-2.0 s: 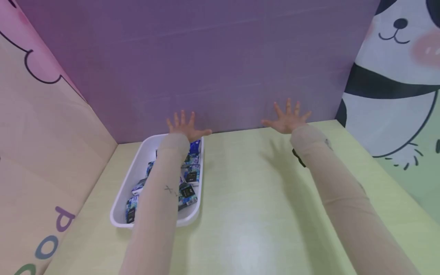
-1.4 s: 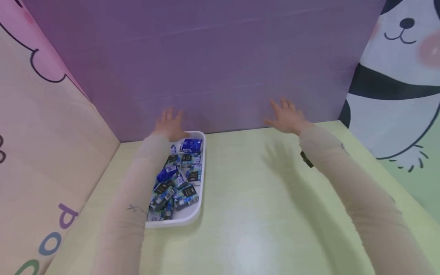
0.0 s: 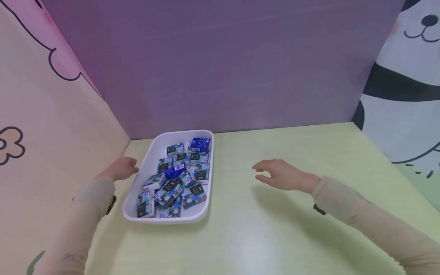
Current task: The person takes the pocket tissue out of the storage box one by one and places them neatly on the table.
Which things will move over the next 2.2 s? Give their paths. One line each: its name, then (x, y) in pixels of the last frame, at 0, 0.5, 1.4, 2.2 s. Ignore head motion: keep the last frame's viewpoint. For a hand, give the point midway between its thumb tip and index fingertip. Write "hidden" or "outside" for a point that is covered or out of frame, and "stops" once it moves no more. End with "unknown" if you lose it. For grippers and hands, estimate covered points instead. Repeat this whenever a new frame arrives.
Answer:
left hand: (139, 166) (145, 170) (143, 172) (143, 174)
right hand: (256, 174) (253, 178) (227, 153) (201, 144)

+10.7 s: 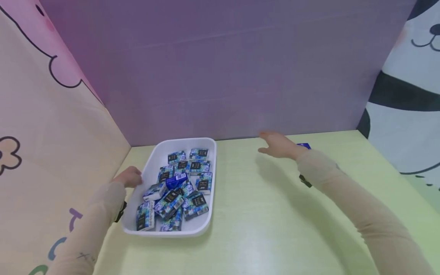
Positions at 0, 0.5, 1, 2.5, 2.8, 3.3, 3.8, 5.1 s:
blue floral tissue pack: (203, 183) (203, 183) (203, 183) (200, 184) (200, 183) (198, 182) (199, 179) (235, 152)
right hand: (259, 142) (223, 154) (202, 179) (207, 190) (206, 189) (206, 190) (205, 183) (233, 152)

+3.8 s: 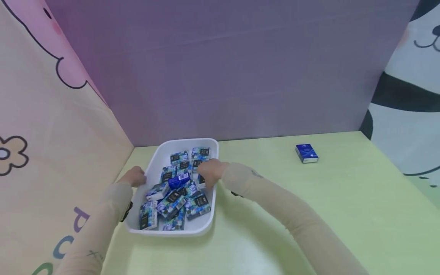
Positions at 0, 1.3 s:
blue floral tissue pack: (201, 179) (238, 153)
right hand: (207, 183) (235, 153)

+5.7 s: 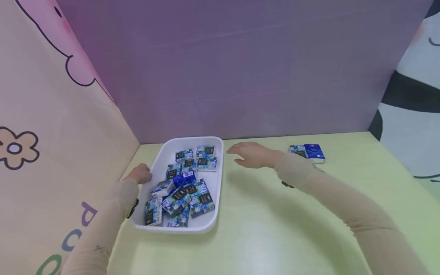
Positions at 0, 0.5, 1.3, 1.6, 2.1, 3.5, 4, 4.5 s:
blue floral tissue pack: (207, 163) (207, 163) (205, 165) (204, 165) (201, 172) (201, 162) (204, 152) (221, 143)
right hand: (232, 157) (209, 161) (206, 164) (204, 165) (203, 174) (204, 166) (205, 153) (222, 144)

